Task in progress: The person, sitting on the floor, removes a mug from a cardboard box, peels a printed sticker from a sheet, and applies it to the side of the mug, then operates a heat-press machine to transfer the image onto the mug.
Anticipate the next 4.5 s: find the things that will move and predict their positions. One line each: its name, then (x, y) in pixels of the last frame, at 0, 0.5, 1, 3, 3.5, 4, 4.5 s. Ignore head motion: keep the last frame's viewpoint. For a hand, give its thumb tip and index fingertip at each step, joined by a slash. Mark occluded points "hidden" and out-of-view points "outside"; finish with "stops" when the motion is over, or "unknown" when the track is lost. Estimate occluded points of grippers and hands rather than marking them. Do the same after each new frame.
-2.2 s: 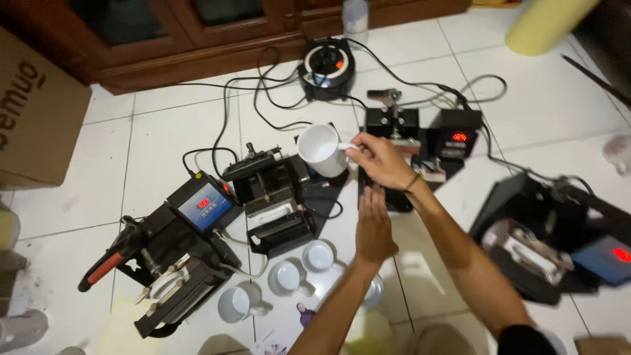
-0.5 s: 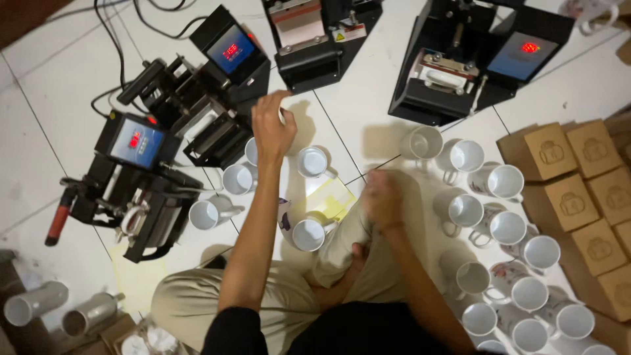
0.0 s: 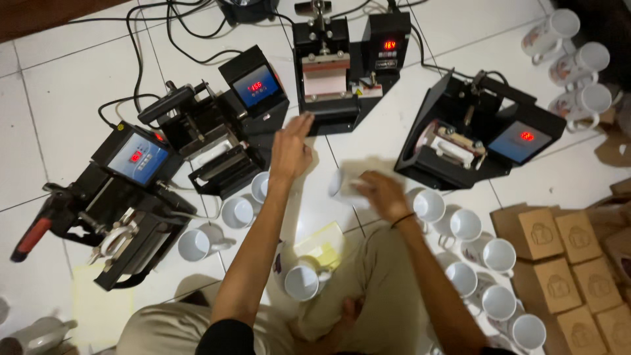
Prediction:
white ceramic mug: (349, 184) (369, 74) (357, 78) (325, 87) stops
red-handled heat press lever: (308, 8) (308, 8) (308, 8) (308, 8) (314, 17) (320, 28) (328, 39)
right hand: (357, 191)/(358, 181) (378, 80)/(377, 78) (368, 81)/(366, 80) outside unknown

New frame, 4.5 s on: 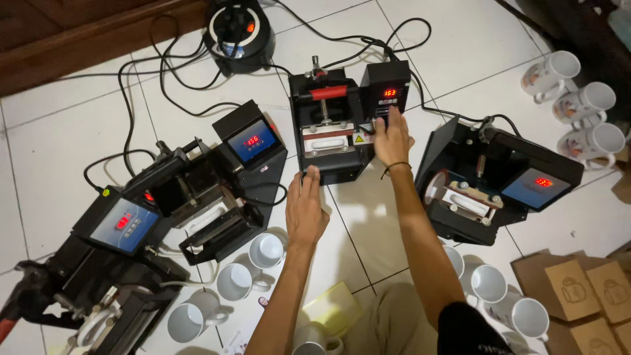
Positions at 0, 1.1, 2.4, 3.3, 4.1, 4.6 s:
white ceramic mug: (310, 343) (310, 343) (318, 336) (288, 331) (283, 350) outside
left hand: (318, 213)/(316, 177) (321, 224)/(315, 181) outside outside outside/(276, 348) outside/(285, 349)
right hand: (379, 121)/(389, 109) (397, 149)/(398, 140) outside (310, 351)/(310, 348) outside outside

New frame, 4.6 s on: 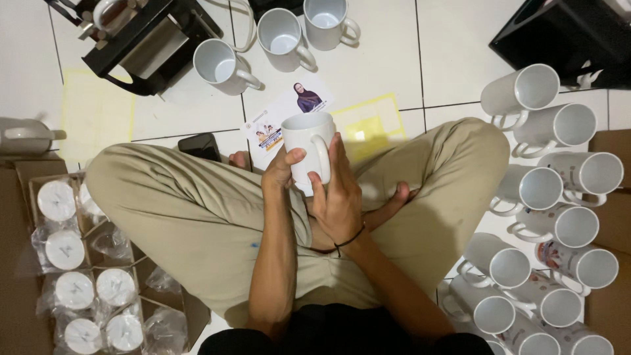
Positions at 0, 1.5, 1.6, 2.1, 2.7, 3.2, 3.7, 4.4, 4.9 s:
white ceramic mug: (310, 150) (308, 142) (310, 139) (310, 134) (283, 122) (279, 118) (284, 118) stops
left hand: (312, 156)/(317, 134) (318, 150)/(321, 127) (321, 150)/(320, 126) (318, 140)/(319, 130) (308, 137)/(280, 123) (307, 136)/(275, 118) (310, 138)/(275, 119) (315, 138)/(269, 116) (320, 134)/(266, 112)
right hand: (312, 177)/(335, 146) (321, 169)/(336, 141) (318, 170)/(339, 139) (324, 151)/(339, 124) (350, 130)/(353, 113) (340, 127)/(355, 118) (336, 123)/(354, 115) (346, 125)/(354, 122) (350, 121)/(355, 123)

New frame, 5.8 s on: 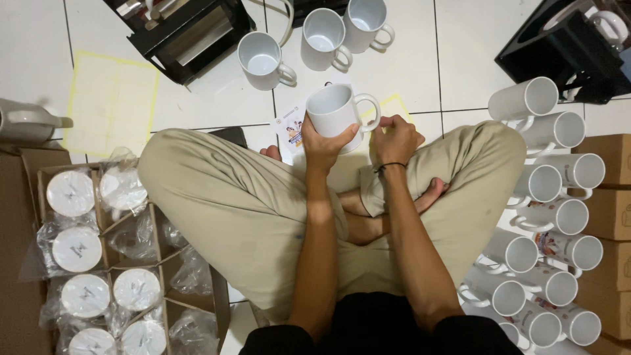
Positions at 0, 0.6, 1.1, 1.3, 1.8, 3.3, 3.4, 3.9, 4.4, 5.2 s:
white ceramic mug: (334, 112) (329, 110) (330, 110) (330, 110) (332, 109) (334, 115) (332, 115) (326, 113) (330, 112) (321, 144)
small strip of tape: (381, 126) (382, 137) (365, 121) (363, 118) (364, 116) (362, 118) hidden hidden hidden hidden
small strip of tape: hidden hidden hidden hidden hidden hidden hidden hidden (391, 121) (427, 145)
left hand: (366, 130)/(326, 107) (360, 125)/(325, 107) (361, 127)/(328, 109) (359, 129)/(329, 111) (361, 129)/(331, 110) (362, 138)/(326, 115) (357, 137)/(320, 116) (358, 130)/(314, 116) (359, 132)/(311, 117) (353, 171)/(329, 119)
right hand: (376, 130)/(381, 132) (384, 140)/(396, 131) (361, 133)/(383, 104) (361, 126)/(385, 99) (360, 127)/(385, 103) (373, 124)/(387, 108) (400, 120)/(409, 99) (374, 124)/(390, 111) (379, 122)/(387, 119) (434, 142)/(430, 140)

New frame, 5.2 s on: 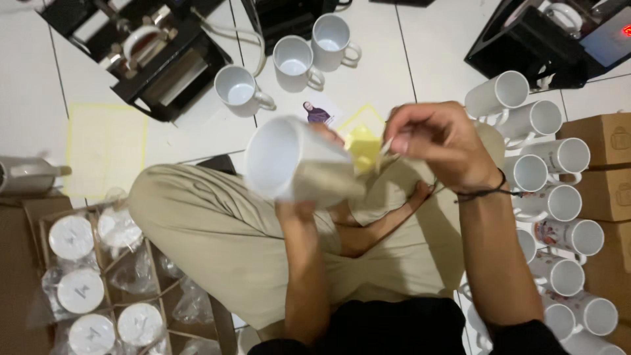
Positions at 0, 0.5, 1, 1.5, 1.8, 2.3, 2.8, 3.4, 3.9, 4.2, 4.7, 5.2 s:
white ceramic mug: (296, 163) (256, 245) (260, 236) (269, 238) (280, 235) (362, 187) (382, 165) (388, 30) (372, 21) stops
small strip of tape: (383, 155) (319, 228) (315, 212) (325, 215) (336, 222) hidden hidden hidden hidden hidden hidden hidden
left hand: (327, 185)/(301, 139) (267, 308)/(262, 200) (282, 305)/(262, 190) (281, 307)/(276, 194) (298, 305)/(286, 191) (373, 221)/(347, 148) (388, 200)/(385, 147) (367, 149)/(333, 119) (331, 129)/(313, 113) (148, 219)/(131, 209) outside outside
right hand: (387, 151)/(385, 149) (314, 225)/(314, 221) (309, 212)/(310, 189) (311, 234)/(322, 199) (322, 253)/(333, 197) (413, 183)/(406, 177) (413, 167)/(413, 177) (405, 36)/(410, 56) (391, 25)/(403, 30) (249, 158)/(243, 143) (129, 319)/(122, 325) (135, 343)/(127, 331)

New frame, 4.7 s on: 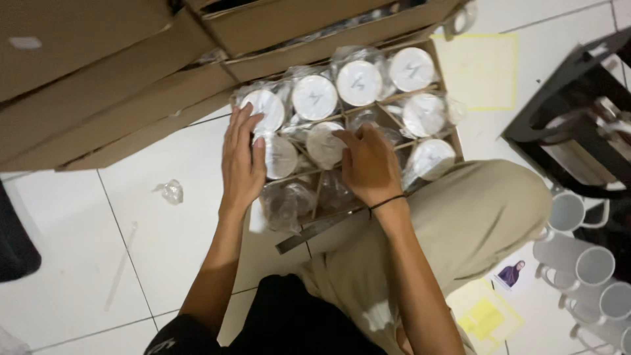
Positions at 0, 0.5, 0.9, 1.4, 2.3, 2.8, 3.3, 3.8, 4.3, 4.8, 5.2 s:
white ceramic mug: (325, 143) (317, 150) (341, 161) (403, 218) outside outside outside outside outside outside outside
clear plastic mug bag: (319, 147) (307, 142) (341, 151) (337, 200) hidden hidden hidden hidden hidden hidden hidden
printed transfer paper: (510, 277) (510, 277) (510, 277) (510, 277) (510, 277) (510, 277) (528, 290) (520, 286) outside outside outside
left hand: (262, 145)/(265, 125) (260, 145)/(264, 124) (298, 188)/(282, 161) (287, 188)/(294, 190) (414, 218)/(425, 219) (497, 297)/(532, 273) (502, 302)/(533, 283) (498, 279)/(507, 279) outside outside outside
right hand: (349, 157)/(338, 147) (306, 148)/(316, 138) (355, 187)/(364, 155) (510, 272)/(489, 281) outside outside outside outside outside outside outside

